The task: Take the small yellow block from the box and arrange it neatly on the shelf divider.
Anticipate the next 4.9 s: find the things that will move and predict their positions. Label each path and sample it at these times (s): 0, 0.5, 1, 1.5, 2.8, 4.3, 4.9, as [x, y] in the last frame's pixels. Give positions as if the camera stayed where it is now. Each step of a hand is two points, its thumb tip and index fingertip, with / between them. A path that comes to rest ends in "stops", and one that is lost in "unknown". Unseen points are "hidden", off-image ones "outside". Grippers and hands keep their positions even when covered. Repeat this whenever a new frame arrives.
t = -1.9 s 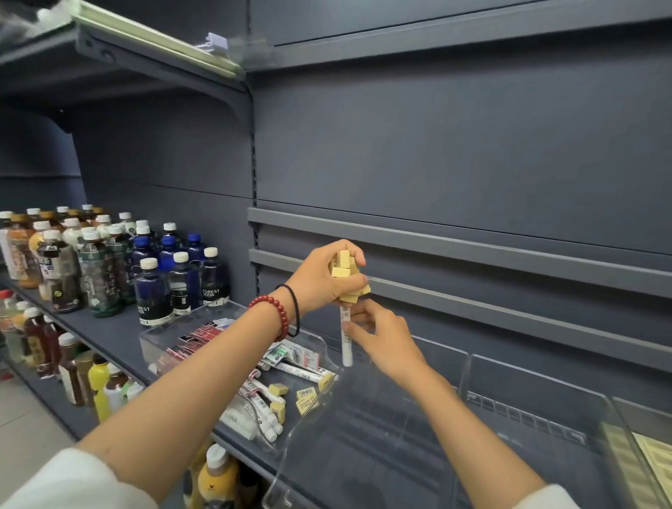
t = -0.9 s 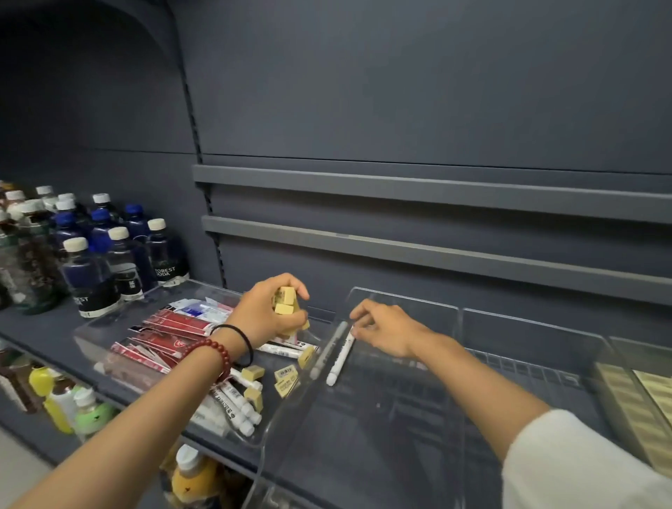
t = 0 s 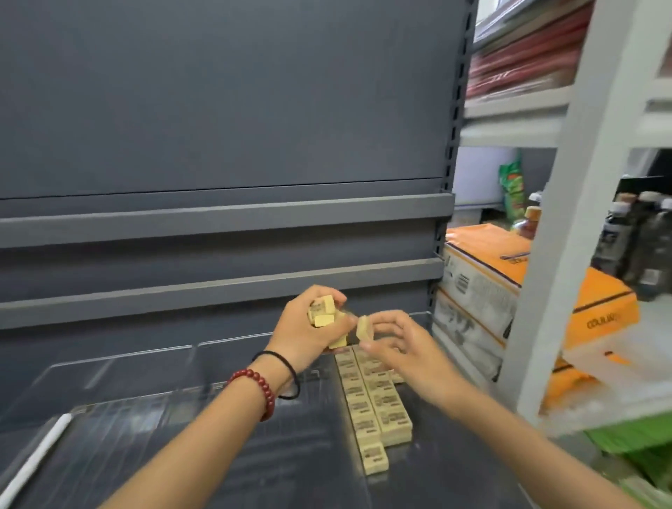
handful of yellow erasers: [324, 314] [340, 319] [330, 338] [331, 339] [322, 334] [345, 347] [332, 337]
small yellow eraser: [365, 329] [403, 347] [403, 365] [403, 370] [369, 378] [397, 364] [397, 364]
small yellow eraser: hidden hidden hidden hidden hidden [376, 326] [368, 377]
small yellow eraser: hidden hidden hidden hidden hidden [346, 347] [333, 337]
left hand: [353, 321]/[345, 306] [351, 324]/[349, 321] [356, 343]/[334, 345] [354, 342]/[333, 347] [339, 333]/[322, 336] [376, 349]/[348, 345] [364, 341]/[333, 346]
right hand: [362, 342]/[364, 323] [395, 357]/[401, 337] [398, 379]/[401, 356] [405, 379]/[401, 365] [385, 381]/[354, 363] [387, 332]/[387, 321] [369, 390]/[376, 363]

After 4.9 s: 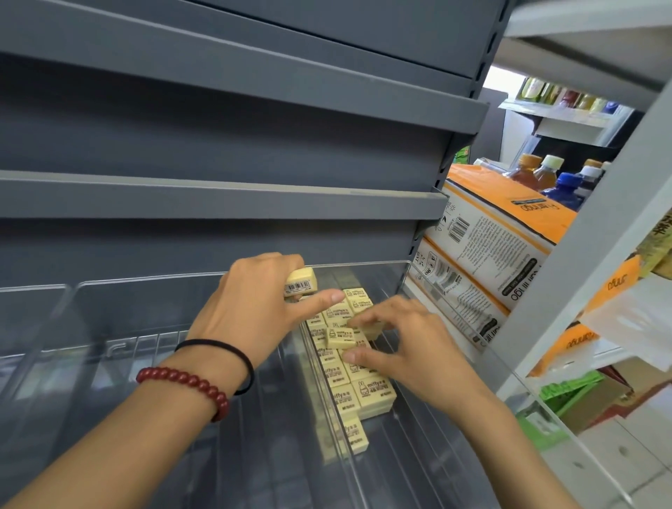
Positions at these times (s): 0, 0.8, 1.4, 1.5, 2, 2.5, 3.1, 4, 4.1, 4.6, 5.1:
handful of yellow erasers: [297, 282] [291, 292] [302, 297] [307, 302] hidden hidden hidden [289, 278] [291, 275] hidden hidden
small yellow eraser: [341, 337] [374, 341] [377, 344] [377, 344] [377, 344] [377, 344] [377, 344] hidden hidden hidden hidden
small yellow eraser: [299, 282] [293, 294] [306, 302] [311, 307] [336, 305] [349, 352] [386, 328] [375, 336] stops
small yellow eraser: hidden hidden hidden hidden hidden hidden hidden [296, 292] [297, 288] [333, 321] [342, 322]
left hand: [347, 290]/[296, 296] [338, 295]/[292, 299] [341, 300]/[302, 301] [341, 304]/[308, 302] [329, 314]/[312, 286] [323, 301]/[310, 289] [321, 299]/[309, 296] [315, 308]/[325, 277] [311, 302]/[330, 270] [338, 319]/[367, 304] [319, 305]/[349, 286]
right hand: [339, 352]/[346, 317] [374, 350]/[379, 328] [372, 310]/[380, 294] [365, 296]/[365, 284] [342, 320]/[342, 300] [349, 360]/[361, 347] [386, 335]/[380, 317] [376, 334]/[382, 320] [373, 324]/[377, 310] [345, 329]/[340, 306] [361, 320]/[354, 329]

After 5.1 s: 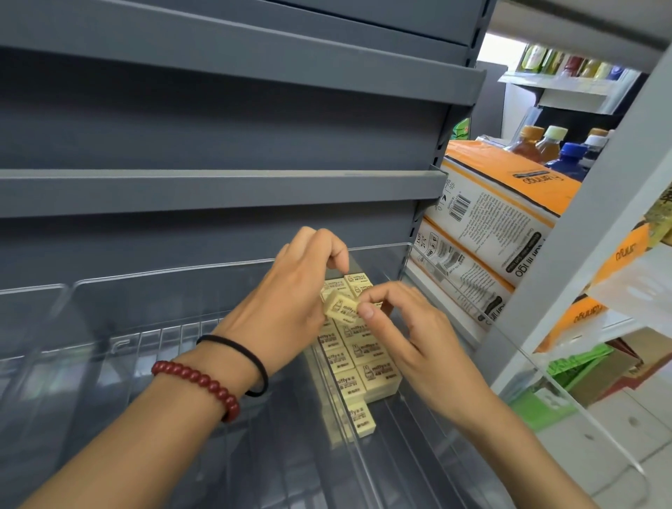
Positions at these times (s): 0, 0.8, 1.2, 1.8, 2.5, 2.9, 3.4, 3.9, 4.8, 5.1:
handful of yellow erasers: hidden [310, 264] [306, 273] [326, 277] [339, 278] [313, 267] hidden hidden hidden hidden
small yellow eraser: [342, 309] [391, 313] [379, 318] hidden hidden hidden hidden hidden hidden [379, 317]
small yellow eraser: hidden hidden hidden hidden [366, 295] [366, 338] [366, 336] [364, 334] [380, 324] [401, 332]
small yellow eraser: hidden hidden hidden hidden hidden hidden hidden [311, 268] [326, 279] [326, 275]
left hand: [319, 293]/[348, 272] [334, 273]/[331, 254] [335, 272]/[344, 258] [357, 287]/[352, 265] [373, 286]/[372, 271] [339, 264]/[344, 264] [319, 268]/[347, 262] [313, 278]/[344, 261] [346, 298]/[347, 272] [340, 290]/[337, 270]
right hand: [361, 306]/[355, 315] [397, 319]/[390, 303] [382, 319]/[386, 307] [359, 308]/[358, 278] [366, 313]/[371, 291] [366, 359]/[356, 308] [368, 327]/[361, 320] [361, 338]/[344, 316] [382, 328]/[369, 312] [412, 334]/[395, 323]

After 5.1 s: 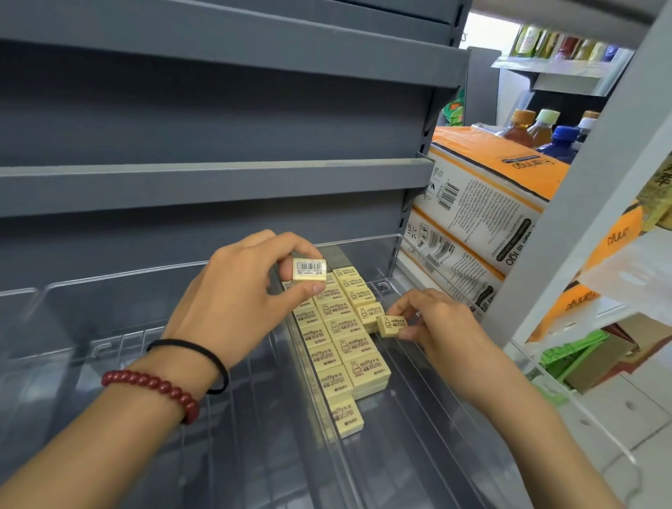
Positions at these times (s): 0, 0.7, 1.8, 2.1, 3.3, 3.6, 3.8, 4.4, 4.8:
small yellow eraser: [392, 325] [380, 340] [382, 340] [382, 340] hidden hidden hidden hidden hidden
small yellow eraser: [309, 270] [308, 262] [358, 290] [382, 321] hidden hidden hidden hidden hidden
small yellow eraser: hidden hidden hidden hidden [343, 291] [350, 311] [353, 313] [382, 324] [379, 326]
left hand: [324, 285]/[321, 264] [321, 277]/[302, 257] [350, 306]/[350, 275] [255, 280]/[305, 258] [356, 295]/[339, 285] [367, 299]/[353, 294] [354, 285]/[344, 283] [311, 274]/[306, 279] [310, 274]/[300, 279]
right hand: [404, 327]/[386, 316] [383, 343]/[379, 318] [359, 307]/[358, 280] [392, 327]/[378, 308] [339, 324]/[350, 275] [344, 325]/[351, 284] [352, 325]/[359, 295] [381, 334]/[387, 314] [373, 337]/[377, 316]

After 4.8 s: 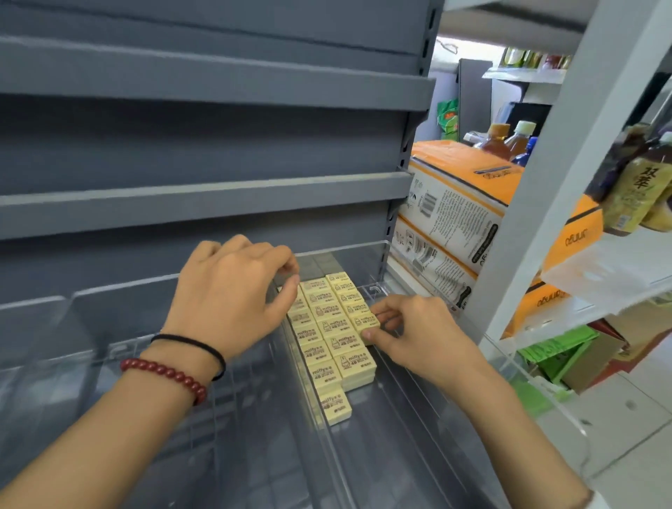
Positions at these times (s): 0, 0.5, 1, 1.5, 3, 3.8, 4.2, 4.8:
left hand: [297, 274]/[290, 280] outside unknown
right hand: [359, 332]/[364, 314] outside/[5, 337] outside outside outside outside outside outside

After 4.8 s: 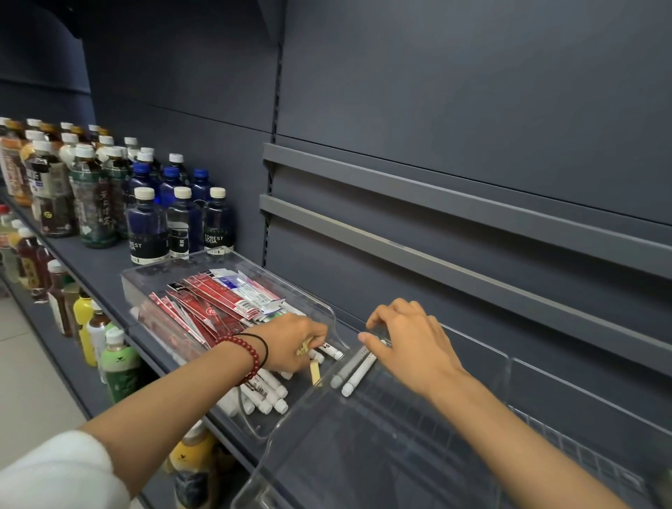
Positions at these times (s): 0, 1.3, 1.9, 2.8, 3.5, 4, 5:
handful of yellow erasers: [307, 351] [476, 297] outside outside outside outside outside
small yellow eraser: hidden [497, 317] outside outside outside hidden hidden
left hand: [307, 357]/[310, 347] [496, 334]/[471, 300] outside outside outside outside outside
right hand: [358, 325]/[365, 318] [506, 347]/[506, 328] outside outside outside outside outside

